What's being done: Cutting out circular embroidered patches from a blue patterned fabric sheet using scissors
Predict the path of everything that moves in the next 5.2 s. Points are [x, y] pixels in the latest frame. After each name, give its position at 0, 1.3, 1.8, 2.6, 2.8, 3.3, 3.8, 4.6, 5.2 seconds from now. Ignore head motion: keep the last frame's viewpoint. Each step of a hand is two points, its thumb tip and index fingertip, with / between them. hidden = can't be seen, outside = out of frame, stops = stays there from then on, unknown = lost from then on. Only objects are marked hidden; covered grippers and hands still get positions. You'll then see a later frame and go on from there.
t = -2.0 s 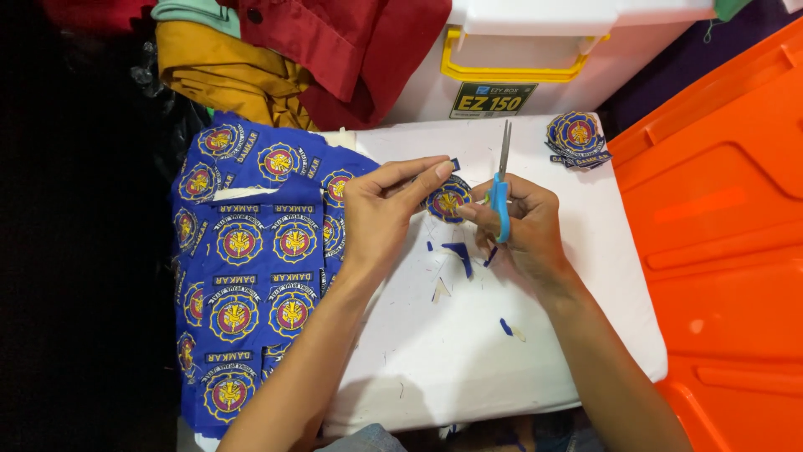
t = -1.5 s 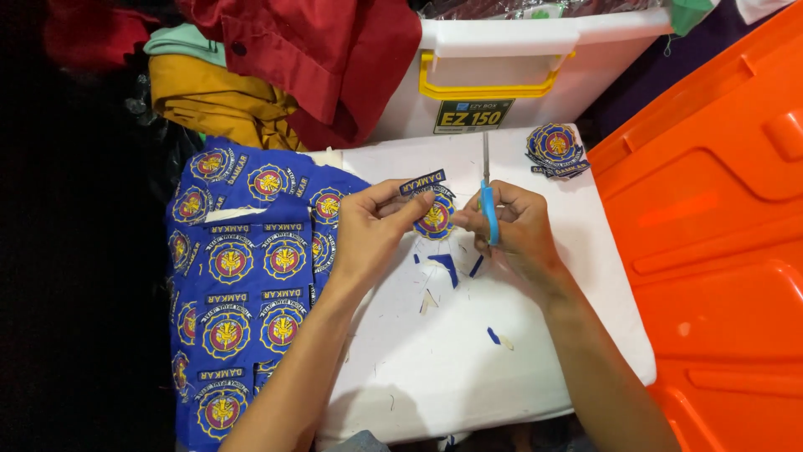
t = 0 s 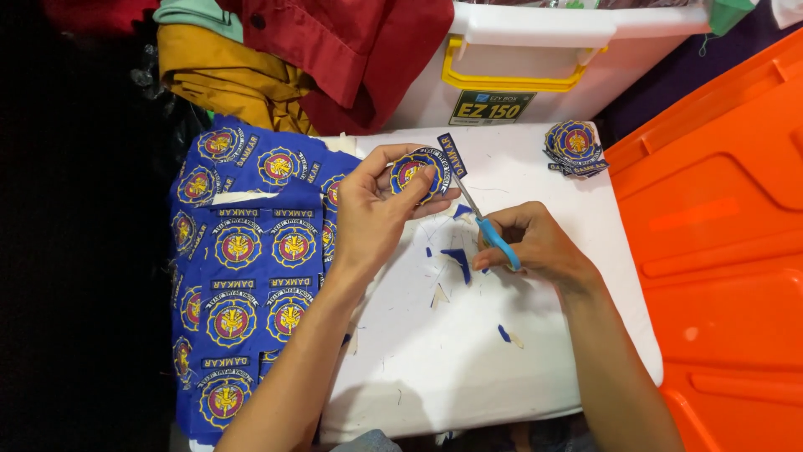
round embroidered DAMKAR patch: [422, 172] [424, 172] [421, 173] [421, 171] [419, 173] [423, 184] stops
left hand: [432, 169]/[428, 149] [435, 169]/[433, 146] [433, 170]/[431, 146] [433, 171]/[426, 147] [437, 173]/[420, 149] [439, 178]/[417, 153] [439, 178]/[417, 153] [442, 180]/[420, 155] [446, 185]/[425, 158]
right hand: [468, 263]/[500, 262] [464, 257]/[492, 260] [467, 261]/[496, 262] [466, 264]/[491, 264] [461, 265]/[487, 264] [451, 260]/[477, 262] stops

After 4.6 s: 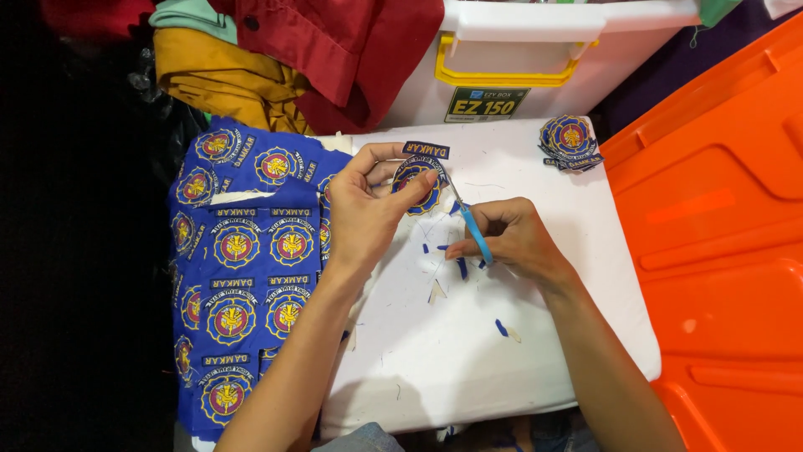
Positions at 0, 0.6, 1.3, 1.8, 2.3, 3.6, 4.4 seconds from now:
blue-handled scissors: [465, 211] [465, 209] [468, 210] [467, 212] [467, 213] [480, 203] [520, 177]
round embroidered DAMKAR patch: [419, 182] [422, 185] [422, 187] [420, 187] [421, 188] [418, 183] [454, 205]
left hand: [435, 175]/[414, 151] [440, 180]/[419, 154] [441, 184]/[424, 156] [436, 180]/[422, 158] [433, 186]/[423, 165] [431, 170]/[422, 156] [456, 198]/[449, 176]
right hand: [448, 251]/[477, 252] [448, 252]/[476, 253] [450, 249]/[482, 251] [447, 250]/[480, 249] [446, 247]/[481, 248] [456, 241]/[487, 247] [474, 198]/[485, 197]

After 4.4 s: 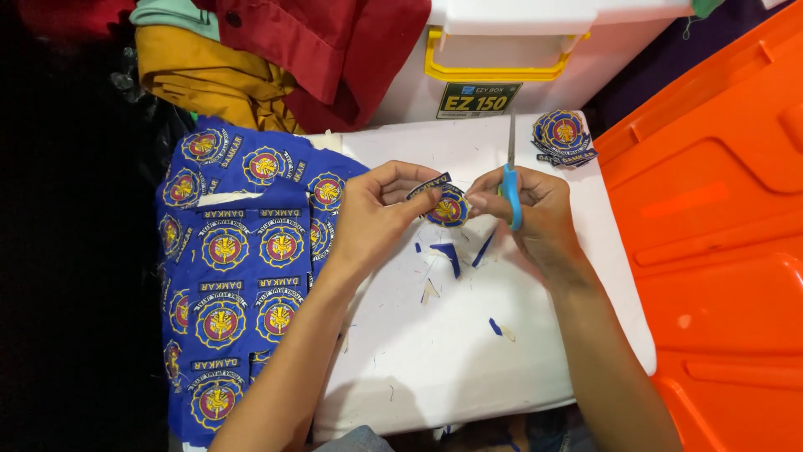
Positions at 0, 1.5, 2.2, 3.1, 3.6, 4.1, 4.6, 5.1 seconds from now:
blue-handled scissors: [511, 173] [506, 178] [501, 178] [466, 214] [459, 212] [459, 210] [512, 172] [530, 160]
round embroidered DAMKAR patch: [444, 202] [463, 206] [462, 206] [449, 183] [448, 166] [446, 165] [451, 171] [480, 174]
left hand: [446, 196]/[439, 173] [443, 207]/[447, 178] [441, 191]/[441, 186] [427, 174]/[423, 167] [422, 162]/[419, 157] [420, 164]/[415, 156] [423, 163]/[419, 157] [395, 153]/[388, 215]
right hand: [464, 195]/[475, 194] [467, 193]/[512, 209] [466, 192]/[508, 209] [452, 240]/[477, 269] [466, 222]/[474, 269] [463, 217]/[472, 265] [476, 182]/[492, 205] [487, 173]/[520, 198]

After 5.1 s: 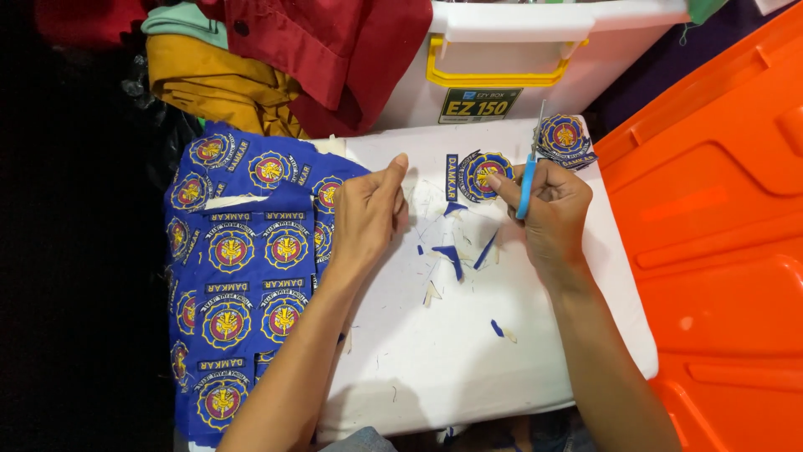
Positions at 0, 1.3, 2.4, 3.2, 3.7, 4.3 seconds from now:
blue-handled scissors: [531, 163] [468, 203] [462, 204] stops
round embroidered DAMKAR patch: [482, 177] [413, 180] stops
left hand: [398, 157]/[392, 217] [432, 174]/[424, 159] [426, 173]/[413, 161] [426, 172]/[412, 159] [427, 173]/[414, 160] [428, 177]/[417, 163]
right hand: [489, 177]/[521, 201] [450, 224]/[477, 220] [445, 226]/[484, 226] [442, 231]/[476, 233] stops

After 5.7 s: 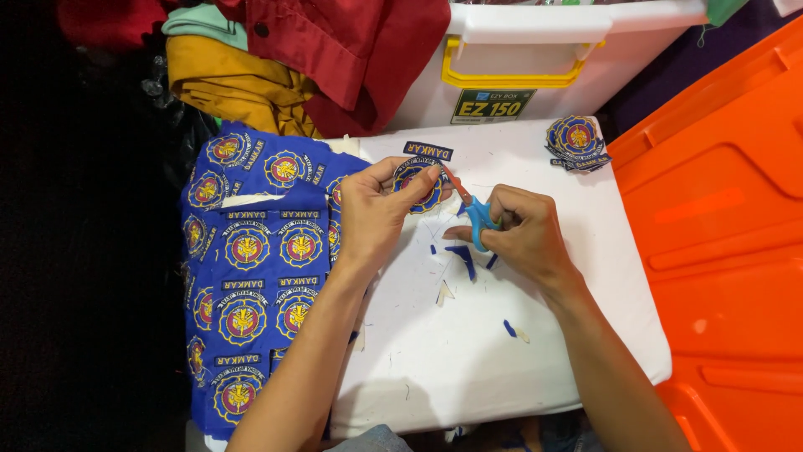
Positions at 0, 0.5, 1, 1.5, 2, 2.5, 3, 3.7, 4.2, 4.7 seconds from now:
blue-handled scissors: [474, 206] [474, 207] [475, 208] [475, 206] [480, 203] [498, 189] [485, 197] [467, 209] stops
left hand: [447, 169]/[440, 164] [450, 170]/[442, 164] [447, 170]/[439, 168] [447, 170]/[440, 169] [452, 166]/[446, 165] [436, 157]/[429, 153] [441, 168]/[427, 155] [450, 175]/[432, 159] [443, 171]/[423, 155] [442, 173]/[422, 158]
right hand: [455, 232]/[496, 234] [454, 233]/[492, 235] [454, 233]/[492, 234] [456, 231]/[494, 234] [459, 230]/[496, 233] [470, 211]/[499, 219] [463, 226]/[498, 221] [450, 249]/[478, 255] stops

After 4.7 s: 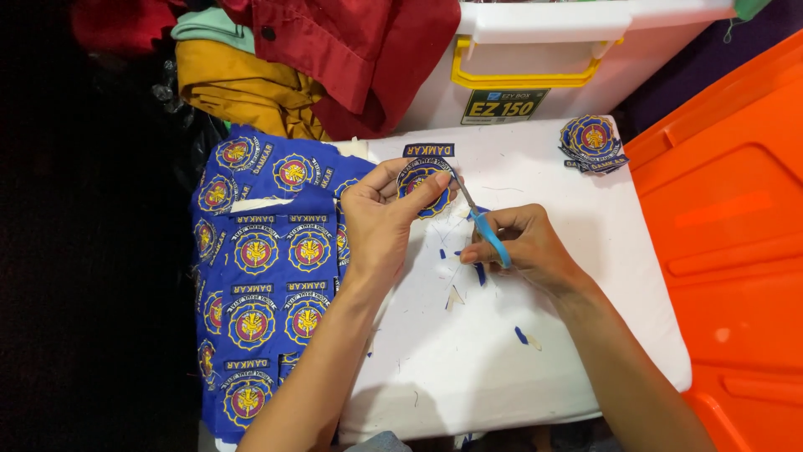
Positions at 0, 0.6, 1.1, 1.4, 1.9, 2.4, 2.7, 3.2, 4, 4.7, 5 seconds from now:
blue-handled scissors: [477, 216] [476, 216] [474, 215] [474, 215] [475, 216] [475, 215] [475, 213] [483, 210] [545, 180] [565, 188] [587, 174]
round embroidered DAMKAR patch: [427, 182] [427, 183] [426, 185] [426, 185] [427, 186] [426, 186] [426, 185] [425, 184] [441, 183] [436, 172] [445, 171]
left hand: [451, 177]/[431, 161] [449, 176]/[429, 160] [444, 176]/[423, 160] [445, 177]/[423, 159] [443, 176]/[423, 159] [446, 177]/[425, 159] [447, 176]/[425, 159] [446, 176]/[426, 159] [438, 176]/[436, 165] [433, 171]/[414, 147] [435, 173]/[412, 143]
right hand: [459, 253]/[485, 260] [459, 255]/[485, 260] [457, 252]/[483, 257] [457, 251]/[484, 258] [458, 250]/[485, 258] [458, 254]/[486, 260] [460, 252]/[488, 259] [459, 249]/[490, 257] [508, 205]/[558, 204] [542, 222]/[564, 216] [556, 208]/[565, 207]

